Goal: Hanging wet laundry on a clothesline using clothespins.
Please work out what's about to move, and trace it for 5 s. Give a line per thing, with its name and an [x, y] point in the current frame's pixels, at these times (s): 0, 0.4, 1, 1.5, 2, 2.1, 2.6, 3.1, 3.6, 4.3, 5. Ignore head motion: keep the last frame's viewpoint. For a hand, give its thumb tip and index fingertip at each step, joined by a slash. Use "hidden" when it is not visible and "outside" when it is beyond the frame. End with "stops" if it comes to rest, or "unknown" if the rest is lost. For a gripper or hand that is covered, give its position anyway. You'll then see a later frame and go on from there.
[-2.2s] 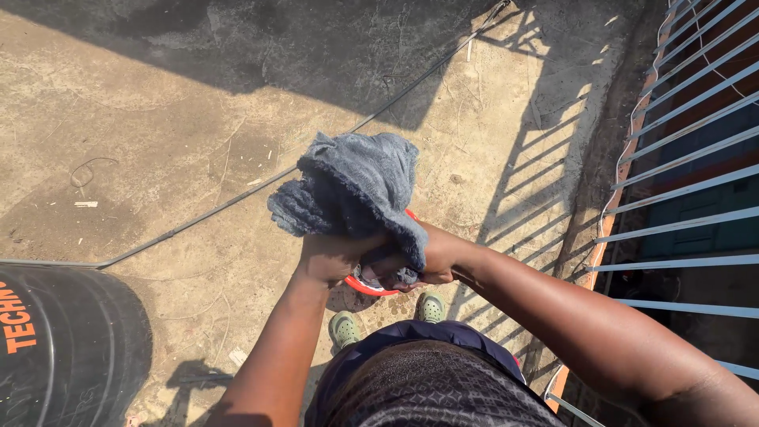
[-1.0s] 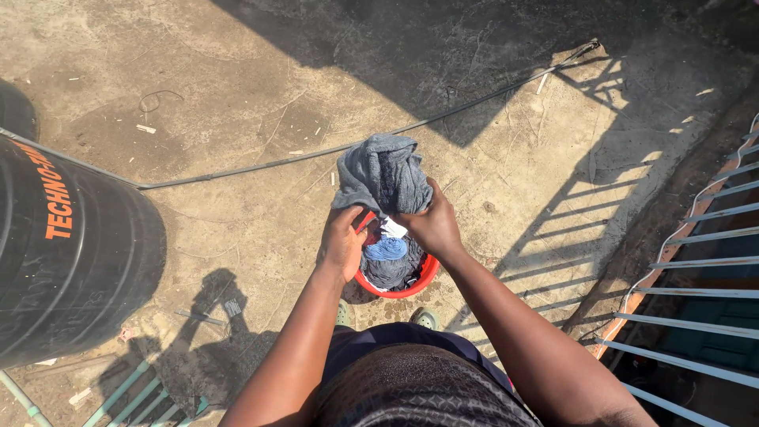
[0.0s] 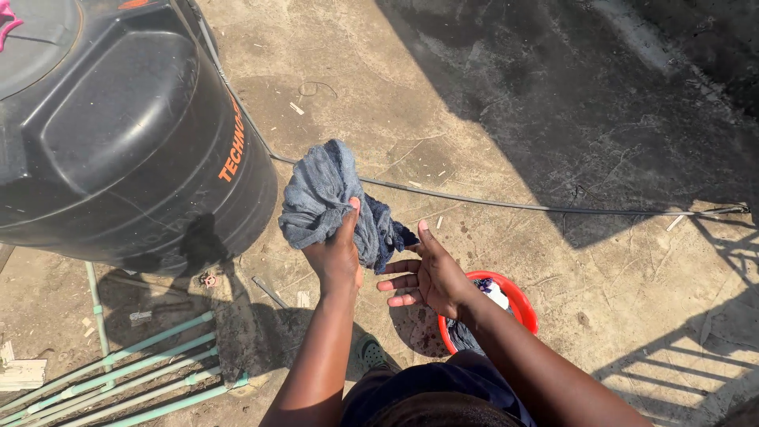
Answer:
grey garment with navy lace trim: [336, 204] [297, 203] [233, 104] [120, 58] outside outside outside outside outside outside outside
left hand: [353, 207]/[323, 189] [325, 208]/[294, 182] [235, 97]/[235, 96] [123, 44]/[113, 43] outside outside outside outside outside outside outside
right hand: [422, 223]/[397, 249] [329, 174]/[317, 179] [245, 83]/[217, 84] [120, 25]/[100, 6] outside outside outside outside outside outside outside

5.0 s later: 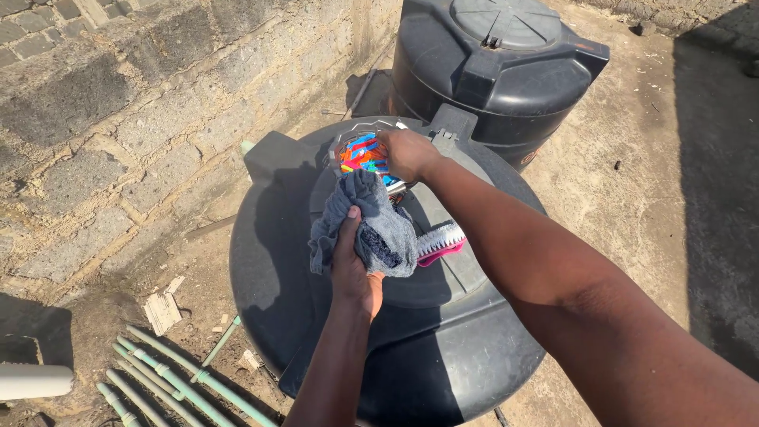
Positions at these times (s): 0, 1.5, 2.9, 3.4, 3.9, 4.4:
grey garment with navy lace trim: [365, 225] outside hidden hidden hidden hidden
left hand: [352, 213]/[363, 198] outside unknown
right hand: [389, 166]/[380, 146] outside unknown

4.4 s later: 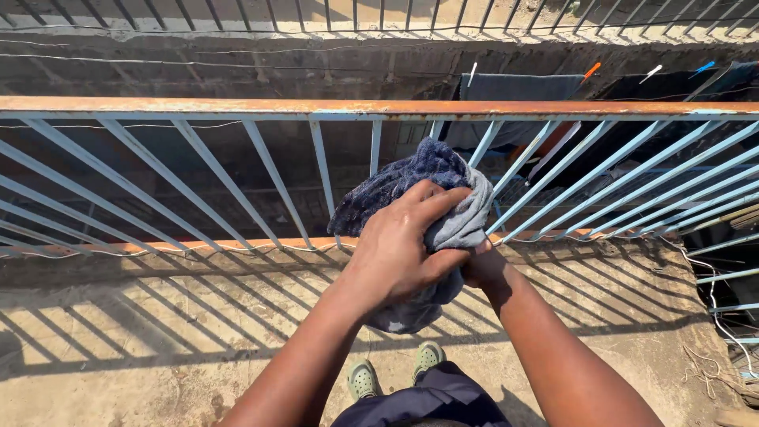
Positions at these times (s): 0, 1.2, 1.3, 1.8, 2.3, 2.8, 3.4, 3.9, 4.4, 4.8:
grey garment with navy lace trim: [427, 219] [498, 4] outside outside [425, 44] [431, 51] [420, 83] [427, 72] [439, 84] [423, 57]
blue and orange clothespins: hidden [560, 13] [564, 1] outside [440, 44] [458, 27] [438, 61] [441, 63] [447, 49] [451, 38]
left hand: [462, 256]/[464, 190] outside outside [406, 33]/[400, 14] [415, 51]/[407, 40] [408, 51]/[408, 58] [396, 99]/[399, 106] [407, 92]/[408, 89] [434, 94]/[428, 94] [405, 43]/[409, 39]
right hand: [439, 226]/[428, 209] [546, 3]/outside outside outside [433, 52]/[430, 51] [445, 35]/[442, 34] [442, 73]/[438, 71] [451, 75]/[449, 68] [443, 102]/[432, 102] [439, 48]/[436, 53]

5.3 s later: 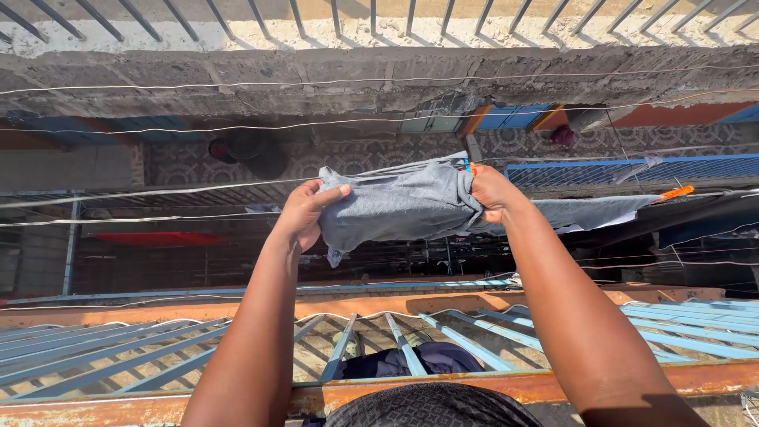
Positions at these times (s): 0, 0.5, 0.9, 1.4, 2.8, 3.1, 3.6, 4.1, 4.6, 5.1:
grey garment with navy lace trim: [397, 204] [377, 198] [368, 227] [372, 226] [367, 223] [365, 221] [366, 223] [353, 230] [372, 229] [355, 231]
blue and orange clothespins: [471, 168] [485, 154] [449, 193] [459, 181] [492, 182] [504, 163] [483, 165] [444, 205] [484, 168] [504, 208]
left hand: [347, 193]/[347, 187] [316, 190]/[301, 168] [308, 206]/[291, 178] [280, 217]/[265, 209] [257, 189]/[260, 190] [260, 191]/[257, 197] [264, 199]/[260, 206] [267, 211]/[251, 204] [282, 217]/[270, 200] [429, 221]/[429, 203]
right hand: [445, 179]/[440, 178] [465, 167]/[474, 156] [427, 210]/[453, 212] [446, 196]/[458, 198] [468, 213]/[489, 207] [477, 173]/[498, 176] [464, 191]/[484, 184] [450, 226]/[449, 211] [467, 171]/[474, 193] [501, 193]/[494, 211]

